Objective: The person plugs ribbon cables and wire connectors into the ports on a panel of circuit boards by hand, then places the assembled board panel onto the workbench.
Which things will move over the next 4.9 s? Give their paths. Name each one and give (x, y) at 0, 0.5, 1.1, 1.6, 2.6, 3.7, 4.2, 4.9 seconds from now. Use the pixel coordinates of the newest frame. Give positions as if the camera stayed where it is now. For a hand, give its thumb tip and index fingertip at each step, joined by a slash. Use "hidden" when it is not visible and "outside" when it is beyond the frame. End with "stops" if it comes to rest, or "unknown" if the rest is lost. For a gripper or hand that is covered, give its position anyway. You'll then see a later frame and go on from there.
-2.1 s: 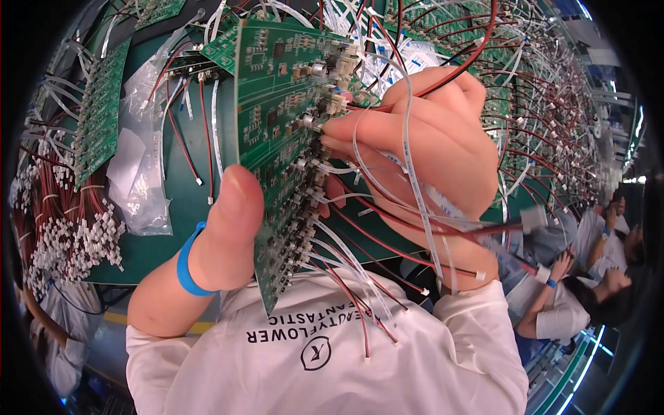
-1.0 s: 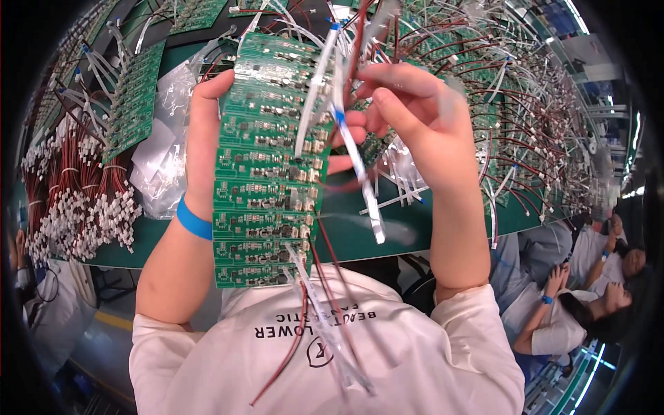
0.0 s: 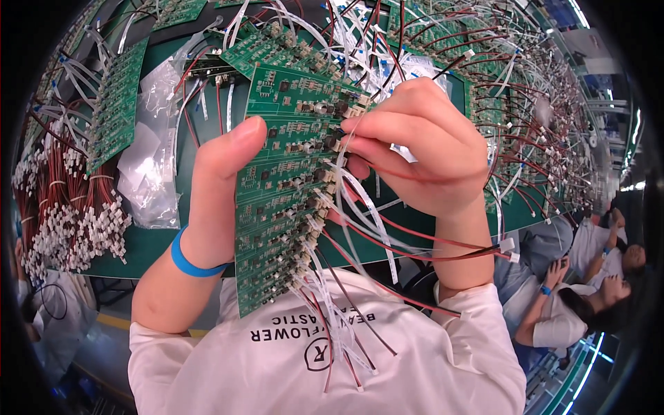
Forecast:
green circuit board panel with wires: (288, 178) (273, 182) (268, 375) (192, 254) (225, 218) (255, 176) (261, 196) (262, 195)
white ribbon cable with blue tips: (340, 176) (365, 152) (404, 368) hidden hidden (398, 156) (407, 213) (420, 222)
white ribbon cable with blue tips: (363, 207) (365, 191) (375, 386) hidden hidden (356, 201) (358, 223) (366, 227)
left hand: (202, 104)/(335, 115) (237, 166)/(345, 123) outside/(325, 163) (53, 157)/(217, 60) (116, 103)/(224, 46) (147, 166)/(282, 110) (159, 228)/(268, 136) (204, 188)/(328, 125)
right hand: (346, 146)/(355, 129) (466, 112)/(447, 102) (478, 354)/(507, 363) (580, 104)/(531, 76) (356, 224)/(335, 212) (345, 119)/(351, 94) (349, 131)/(363, 123) (353, 138)/(365, 124)

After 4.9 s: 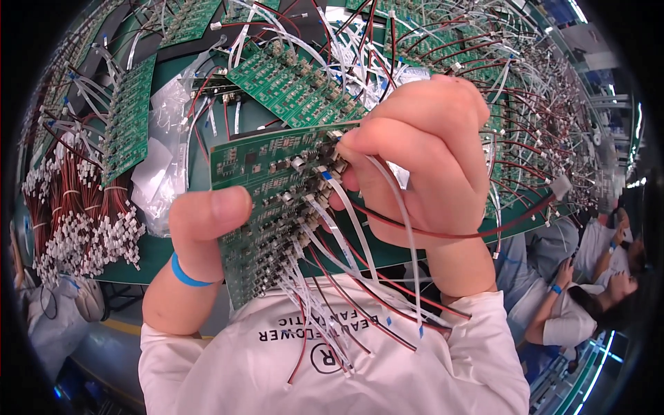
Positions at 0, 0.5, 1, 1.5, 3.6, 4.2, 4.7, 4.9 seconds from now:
green circuit board panel with wires: (270, 207) (277, 213) (280, 212) (282, 212) (252, 197) (270, 203) (268, 206) (262, 221)
white ribbon cable with blue tips: (409, 228) (413, 217) (402, 227) (405, 227) (480, 133) (455, 195) (457, 202) (457, 209)
white ribbon cable with blue tips: (360, 233) (356, 237) (365, 244) (369, 240) (332, 222) (354, 208) (352, 211) (349, 225)
left hand: (222, 202)/(327, 143) (218, 200)/(330, 150) (231, 190)/(337, 147) (243, 188)/(343, 151) (175, 138)/(322, 108) (139, 194)/(321, 137) (223, 179)/(336, 124) (155, 299)/(275, 190)
right hand: (349, 155)/(356, 145) (356, 178)/(363, 149) (359, 169)/(367, 146) (360, 153)/(364, 140) (382, 143)/(385, 131) (343, 160)/(350, 152) (347, 159)/(348, 149) (355, 152)/(357, 145)

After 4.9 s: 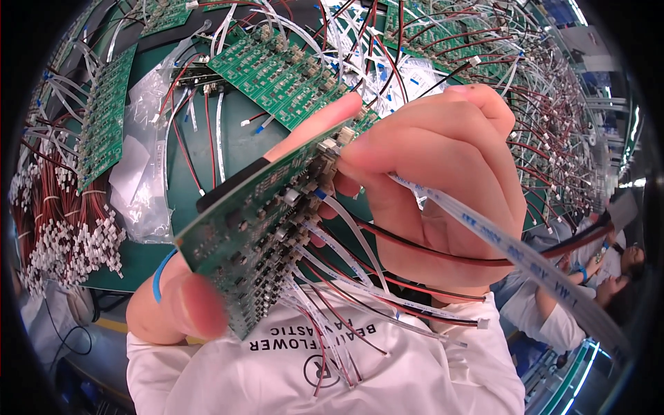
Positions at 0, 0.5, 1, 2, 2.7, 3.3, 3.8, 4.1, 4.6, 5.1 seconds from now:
green circuit board panel with wires: (259, 237) (309, 220) (297, 223) (301, 244) (308, 238) (272, 214) (291, 225) (263, 229) (309, 238) (276, 253)
white ribbon cable with blue tips: (488, 230) (500, 145) (457, 120) (442, 226) (439, 212) (454, 159) (469, 165) (504, 135) (481, 157) (458, 178)
white ribbon cable with blue tips: (365, 244) (400, 233) (398, 231) (396, 248) (406, 243) (357, 214) (399, 231) (402, 222) (396, 232) (389, 242)
left hand: (137, 341)/(272, 194) (186, 349)/(314, 187) (267, 219)/(366, 122) (257, 248)/(366, 121) (151, 194)/(373, 133) (153, 102)/(330, 109) (193, 90)/(344, 110) (212, 89)/(339, 106) (311, 103)/(382, 101) (267, 84)/(375, 116)
right hand: (371, 153)/(381, 149) (375, 142)/(395, 142) (357, 138)/(377, 135) (368, 159)/(395, 157) (366, 143)/(386, 135) (348, 168)/(345, 158) (354, 175)/(361, 159) (343, 167)/(350, 147) (359, 140)/(375, 136) (358, 162)/(368, 148)

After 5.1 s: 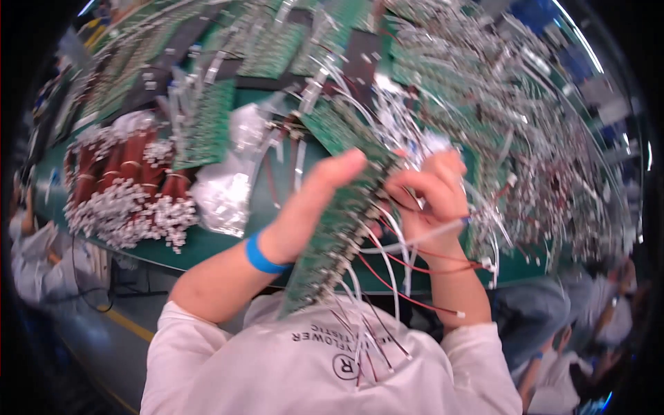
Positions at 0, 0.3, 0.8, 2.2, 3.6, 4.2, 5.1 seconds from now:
green circuit board panel with wires: (337, 233) (350, 216) (348, 209) (348, 208) (320, 197) (318, 193) (332, 204)
white ribbon cable with blue tips: (438, 198) (432, 205) (440, 210) (434, 209) (364, 102) (353, 107) (434, 148)
white ribbon cable with blue tips: (403, 244) (417, 226) (419, 214) (420, 228) (446, 174) (456, 187) (447, 210)
left hand: (353, 144)/(398, 168) (349, 138)/(396, 157) (343, 134)/(395, 158) (330, 138)/(387, 157) (283, 119)/(366, 136) (277, 123)/(371, 151) (275, 148)/(361, 159)
right hand: (388, 195)/(394, 185) (391, 198)/(397, 185) (391, 207)/(395, 186) (388, 187)/(391, 181) (420, 167)/(418, 159) (405, 178)/(413, 166) (385, 195)/(389, 185)

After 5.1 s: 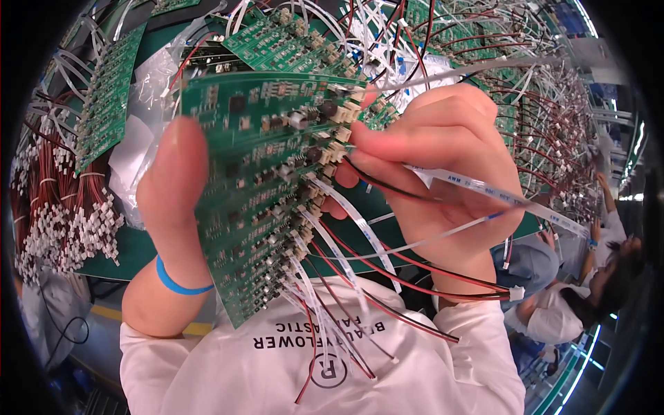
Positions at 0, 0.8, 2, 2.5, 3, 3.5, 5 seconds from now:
green circuit board panel with wires: (265, 187) (269, 206) (275, 198) (280, 201) (235, 228) (204, 184) (276, 202)
white ribbon cable with blue tips: (467, 71) (472, 163) (474, 145) (439, 174) (206, 147) (179, 113) outside
white ribbon cable with blue tips: (482, 189) (457, 237) (457, 169) (477, 163) (350, 189) hidden (414, 43)
left hand: (131, 117)/(315, 88) (85, 187)/(252, 140) (118, 120)/(328, 98) (125, 117)/(327, 104) (151, 124)/(259, 99) (151, 95)/(189, 73) (206, 11)/(381, 46)
right hand: (364, 151)/(373, 138) (354, 160)/(364, 156) (358, 144)/(353, 130) (342, 147)/(353, 131) (325, 177)/(355, 163) (329, 153)/(348, 138) (484, 64)/(453, 48)

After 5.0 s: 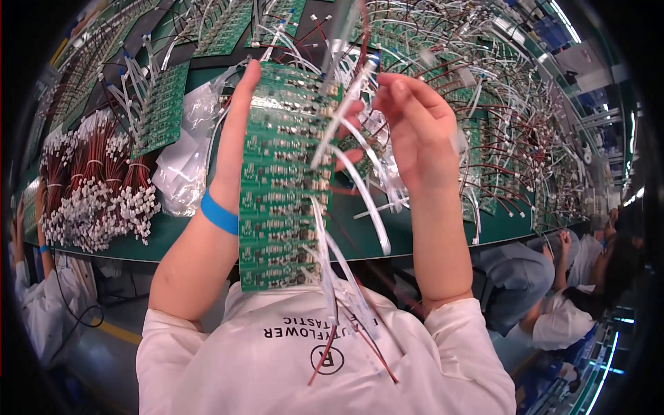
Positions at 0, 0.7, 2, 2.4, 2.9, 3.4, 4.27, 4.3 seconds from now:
green circuit board panel with wires: (285, 176) (287, 170) (296, 163) (297, 155) (288, 173) (349, 155) (553, 271) (553, 271)
white ribbon cable with blue tips: (337, 41) (284, 48) (276, 47) (213, 30) (186, 50) hidden hidden hidden
white ribbon cable with blue tips: (358, 83) (296, 52) hidden (203, 26) (169, 67) hidden hidden hidden
left hand: (254, 68)/(342, 88) (233, 72)/(313, 74) (213, 80)/(324, 73) (265, 170)/(312, 76) (281, 254)/(300, 70) (302, 199)/(324, 98) (263, 103)/(273, 58) (258, 100)/(271, 58)
right hand: (398, 85)/(382, 81) (339, 148)/(308, 146) (346, 136)/(325, 136) (386, 142)/(356, 129) (445, 191)/(401, 177) (432, 202)/(413, 192) (543, 292)/(546, 284) (542, 291)/(545, 283)

